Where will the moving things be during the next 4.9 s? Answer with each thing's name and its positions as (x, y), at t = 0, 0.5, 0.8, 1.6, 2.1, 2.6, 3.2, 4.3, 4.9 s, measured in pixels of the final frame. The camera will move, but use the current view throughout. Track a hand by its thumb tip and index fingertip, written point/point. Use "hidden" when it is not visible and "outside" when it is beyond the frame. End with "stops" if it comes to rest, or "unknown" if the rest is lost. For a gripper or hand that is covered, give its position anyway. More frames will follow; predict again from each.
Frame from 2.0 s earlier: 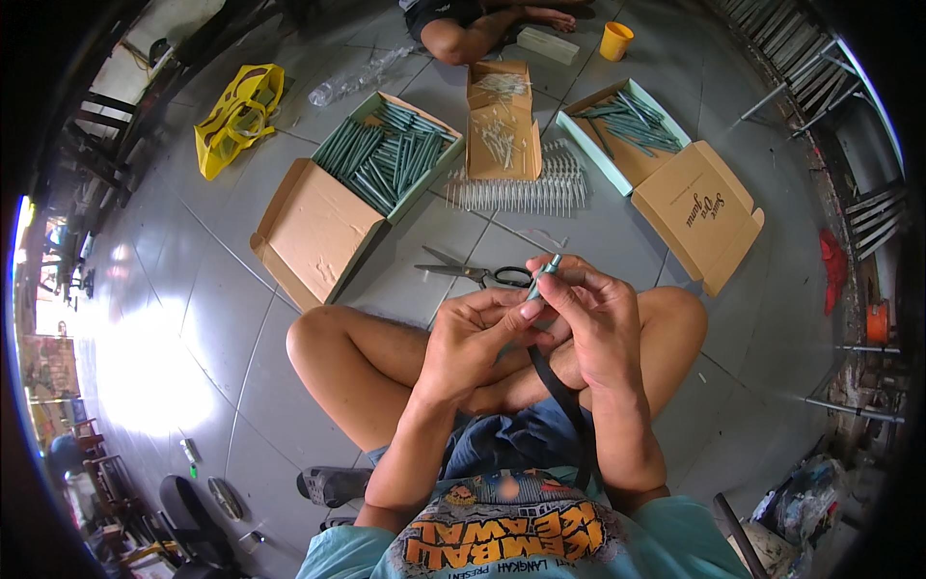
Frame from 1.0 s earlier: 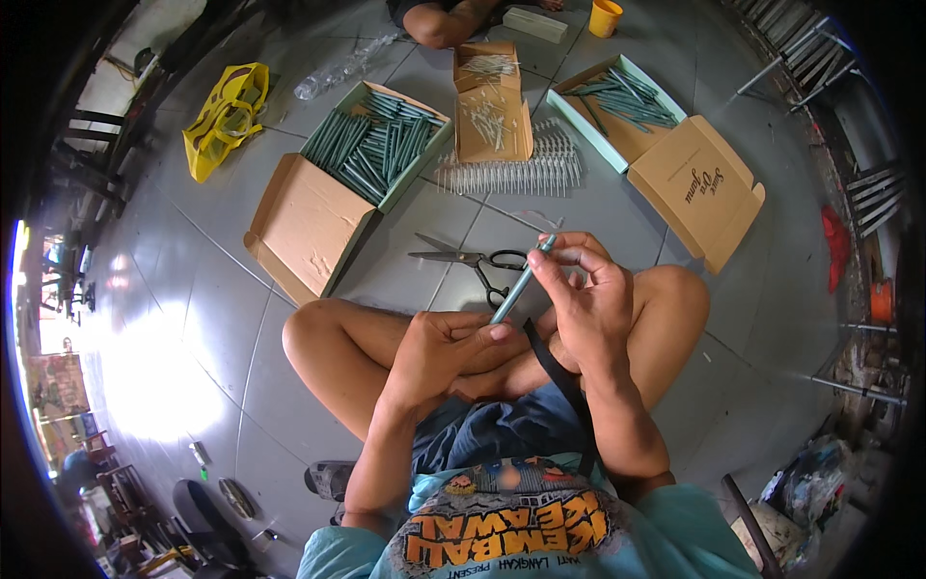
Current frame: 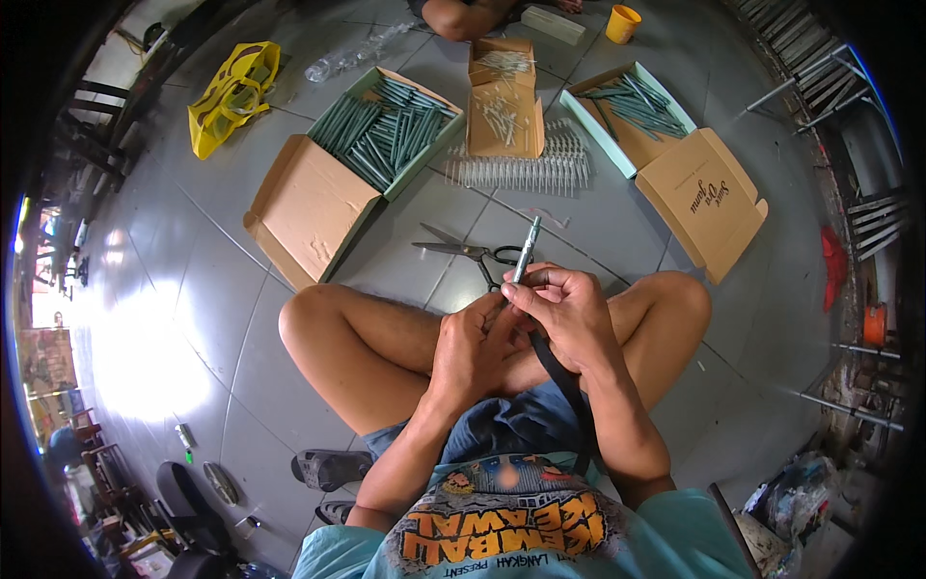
teal pen: (518, 275) (526, 284) (528, 288) (526, 285) (532, 291) (529, 291) (525, 288) (522, 308) (510, 304)
left hand: (519, 307)/(517, 311) (523, 319)/(530, 306) (529, 318)/(526, 314) (529, 333)/(532, 332) (531, 344)/(541, 348) (527, 347)/(536, 345) (520, 335)/(524, 342) (503, 359)/(512, 353) (492, 319)/(499, 308)
right hand: (511, 288)/(512, 287) (526, 285)/(520, 282) (528, 289)/(521, 283) (525, 291)/(521, 286) (528, 324)/(514, 311) (529, 299)/(518, 316) (516, 309)/(506, 308) (540, 280)/(522, 289) (524, 281)/(512, 282)

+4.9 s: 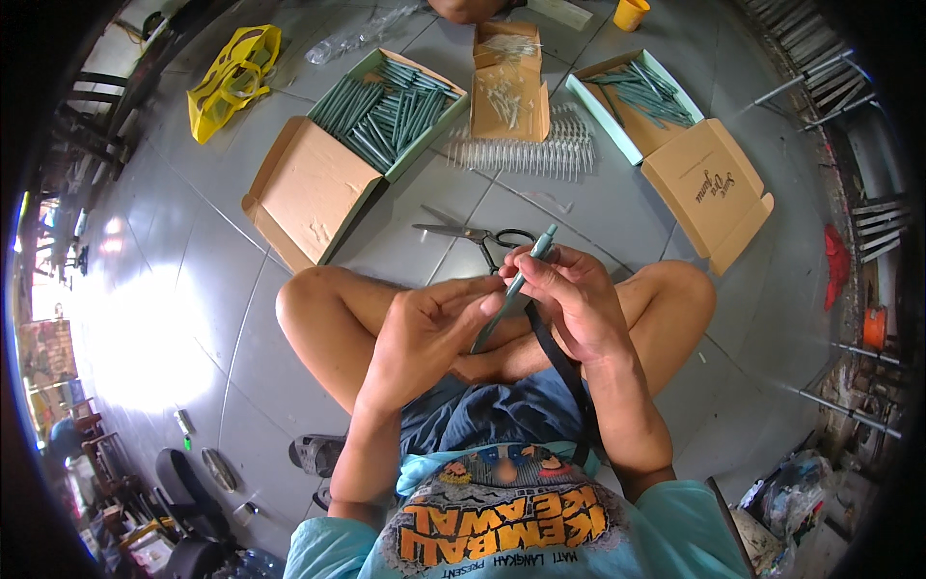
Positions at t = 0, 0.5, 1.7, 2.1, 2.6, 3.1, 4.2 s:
teal pen: (514, 288) (514, 291) (506, 286) (517, 297) (504, 295) (499, 302) (476, 271)
left hand: (495, 303)/(502, 292) (505, 314)/(497, 288) (512, 331)/(515, 323) (517, 359)/(511, 328) (508, 286)/(506, 283) (508, 307)/(501, 294) (481, 290)/(469, 291)
right hand: (529, 264)/(516, 265) (515, 273)/(509, 264) (503, 305)/(503, 293) (512, 319)/(506, 311) (505, 325)/(502, 305) (503, 329)/(495, 313) (521, 292)/(528, 261)

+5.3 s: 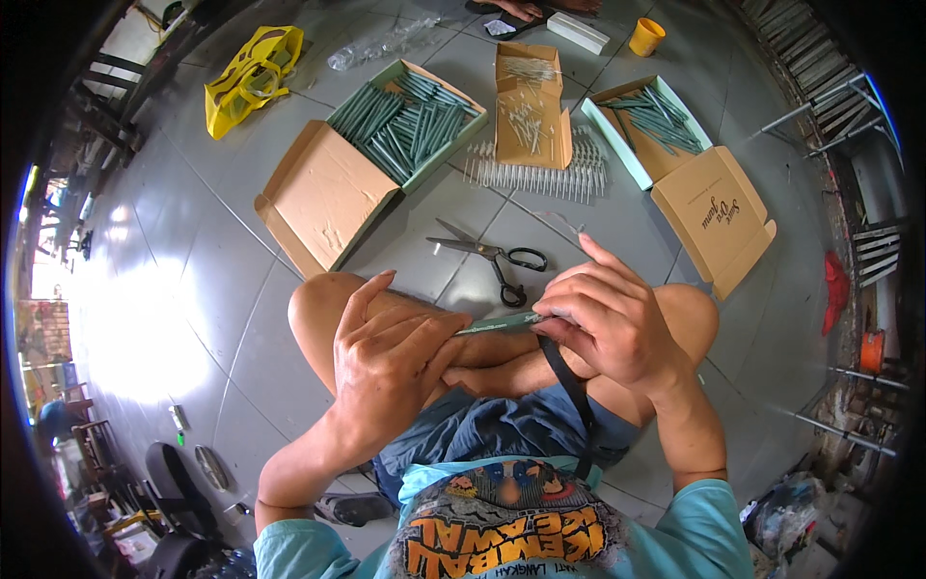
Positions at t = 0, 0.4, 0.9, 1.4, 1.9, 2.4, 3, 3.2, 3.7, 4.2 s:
teal pen: (477, 327) (488, 321) (522, 321) (526, 331) (523, 332) (527, 327) (535, 336) (536, 334) (533, 322) (532, 317)
left hand: (458, 343)/(461, 326) (489, 336)/(479, 309) (512, 332)/(499, 319) (516, 347)/(507, 333) (515, 348)/(503, 334) (519, 337)/(514, 336) (517, 350)/(517, 352) (519, 349)/(519, 352) (527, 340)/(517, 328) (505, 329)/(521, 343)
right hand: (548, 323)/(553, 310) (549, 322)/(554, 303) (536, 321)/(528, 302) (561, 308)/(536, 315) (574, 290)/(532, 318) (602, 297)/(585, 247) (566, 307)/(547, 321) (575, 297)/(547, 320) (572, 293)/(540, 279) (542, 294)/(536, 288)

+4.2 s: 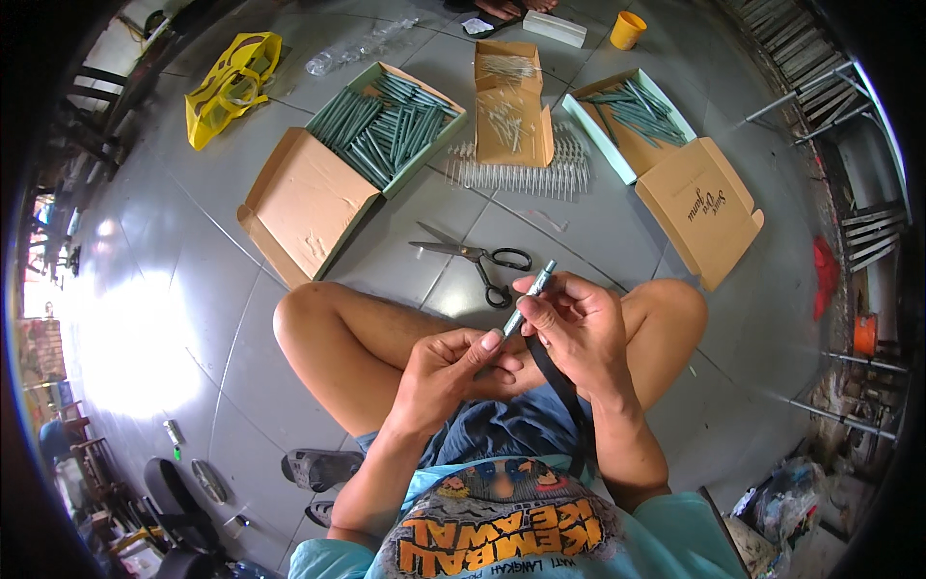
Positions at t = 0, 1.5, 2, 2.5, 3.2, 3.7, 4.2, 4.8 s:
teal pen: (515, 320) (533, 317) (530, 320) (532, 312) (531, 318) (534, 338) (530, 312) (530, 313)
left hand: (489, 334)/(506, 346) (510, 336)/(517, 359) (500, 343)/(507, 368) (499, 320)/(525, 342) (497, 344)/(517, 371) (511, 361)/(531, 376) (537, 312)/(531, 312) (525, 334)/(525, 337)
right hand: (524, 297)/(518, 291) (547, 287)/(532, 301) (546, 291)/(530, 305) (553, 280)/(535, 293) (539, 301)/(527, 309) (577, 270)/(563, 284) (565, 269)/(552, 280) (563, 274)/(547, 254)

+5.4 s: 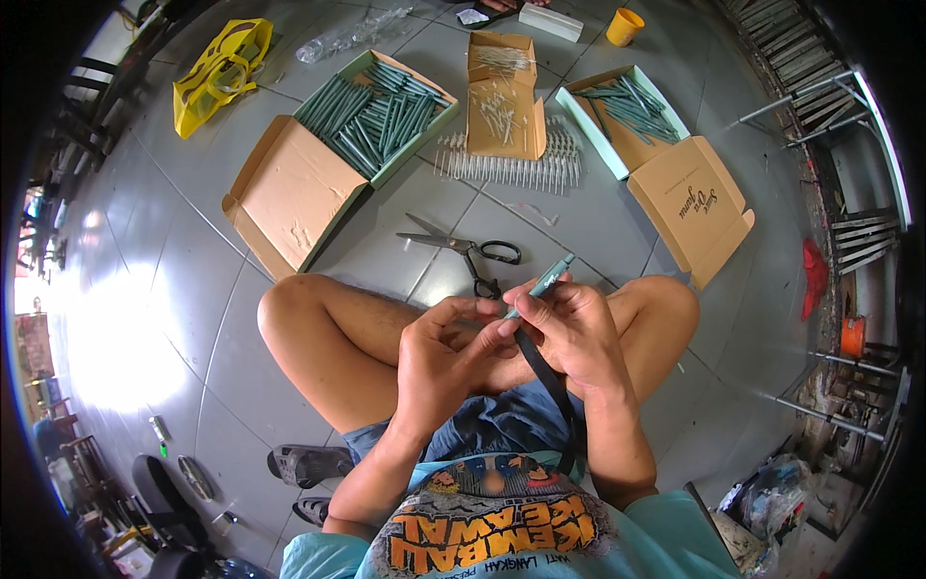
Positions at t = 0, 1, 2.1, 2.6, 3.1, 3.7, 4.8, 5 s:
left hand: (505, 323)/(497, 317) (512, 337)/(510, 364) (505, 339)/(507, 368) (504, 342)/(515, 364) (496, 357)/(521, 365) (494, 351)/(523, 349) (494, 351)/(513, 372) (490, 351)/(510, 373)
right hand: (520, 302)/(513, 299) (535, 298)/(506, 309) (525, 309)/(501, 327) (512, 316)/(499, 329) (520, 304)/(501, 327) (514, 302)/(495, 328) (512, 324)/(500, 319) (507, 340)/(496, 325)

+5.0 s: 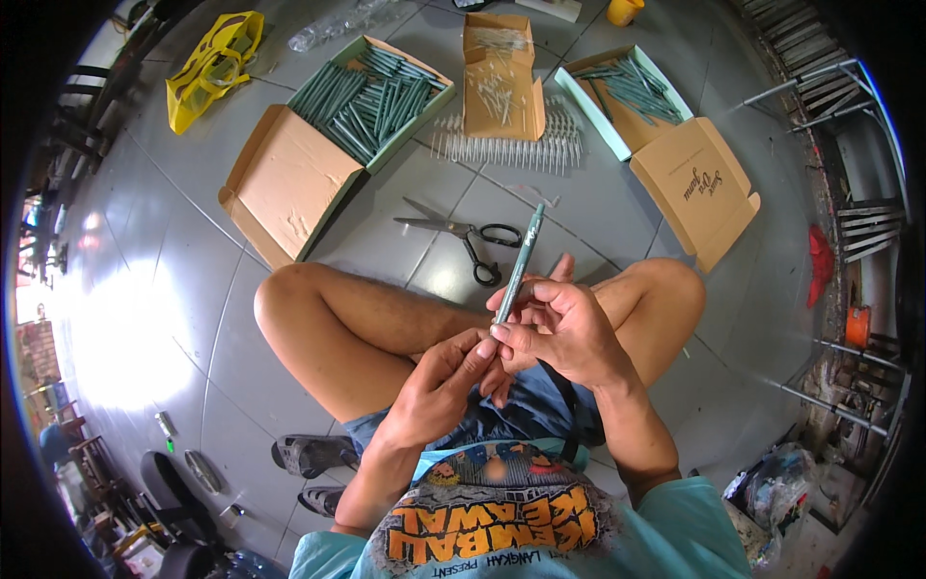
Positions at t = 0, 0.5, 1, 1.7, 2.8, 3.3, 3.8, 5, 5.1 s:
teal pen: (518, 274) (517, 302) (508, 288) (502, 292) (514, 309) (512, 301) (508, 302) (505, 292) (507, 288)
left hand: (487, 338)/(508, 360) (482, 360)/(500, 378) (502, 317)/(507, 304) (493, 317)/(496, 305) (486, 340)/(483, 311) (495, 326)/(488, 301) (487, 336)/(483, 306) (489, 319)/(477, 298) (491, 310)/(483, 304)
right hand: (505, 326)/(494, 311) (518, 292)/(517, 292) (498, 293)/(504, 300) (509, 298)/(503, 296) (546, 295)/(545, 281) (544, 275)/(526, 266) (549, 270)/(523, 265) (535, 265)/(515, 254) (533, 261)/(517, 253)

